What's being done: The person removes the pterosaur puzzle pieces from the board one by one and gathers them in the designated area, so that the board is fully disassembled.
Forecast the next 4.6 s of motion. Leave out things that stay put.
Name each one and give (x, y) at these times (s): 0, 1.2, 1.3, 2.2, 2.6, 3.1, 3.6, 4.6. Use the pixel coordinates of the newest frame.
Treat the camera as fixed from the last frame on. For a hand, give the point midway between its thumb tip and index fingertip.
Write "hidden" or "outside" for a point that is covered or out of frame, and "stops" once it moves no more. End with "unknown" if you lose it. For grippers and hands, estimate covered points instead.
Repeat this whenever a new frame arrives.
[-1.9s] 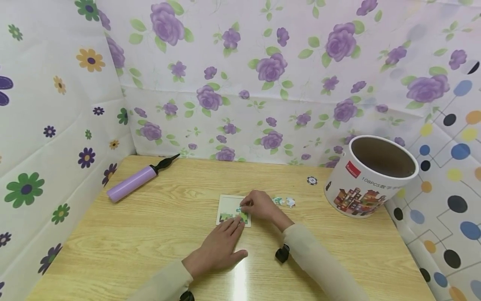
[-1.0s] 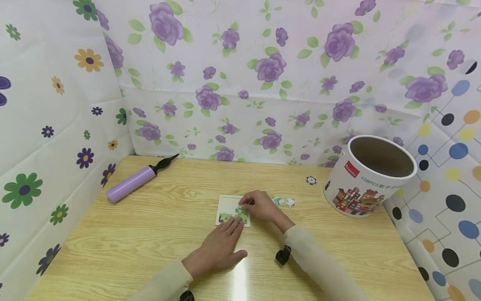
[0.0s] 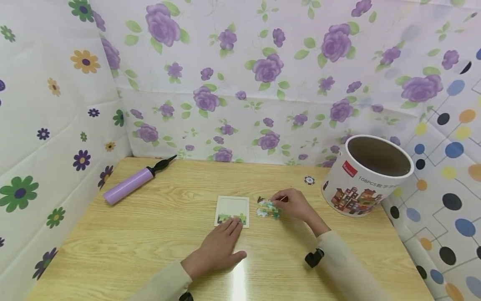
teal and white puzzle piece: (275, 211) (290, 213) (290, 213) hidden hidden (290, 213) stops
right hand: (268, 201) (285, 207) (285, 207) (266, 201) (248, 202) (228, 205) (221, 209) (225, 205)

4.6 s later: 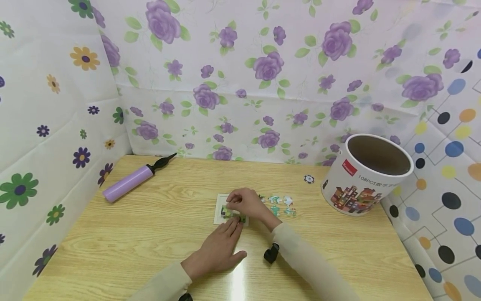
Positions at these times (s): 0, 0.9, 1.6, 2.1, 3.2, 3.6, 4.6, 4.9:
green corner puzzle piece with dark edge: (226, 212) (258, 216) (262, 224) stops
right hand: (224, 203) (256, 208) (259, 216) (258, 216) (232, 208) (227, 210) (228, 207) (236, 203)

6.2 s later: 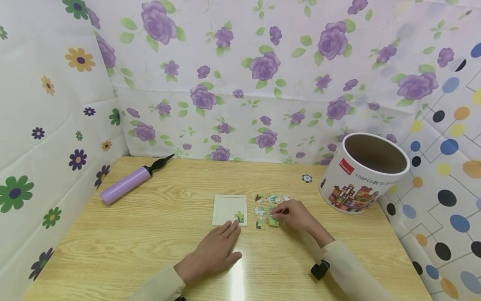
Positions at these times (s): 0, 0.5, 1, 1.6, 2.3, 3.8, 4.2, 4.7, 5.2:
green and yellow corner puzzle piece: (240, 217) (240, 217) (240, 217) (240, 217) (240, 217) (240, 217) (242, 216) (264, 217) (282, 221)
left hand: (238, 237) (229, 232) stops
right hand: (269, 213) (270, 217) (269, 218) (268, 215) (244, 210) (235, 213) (239, 209) (259, 209) (278, 210)

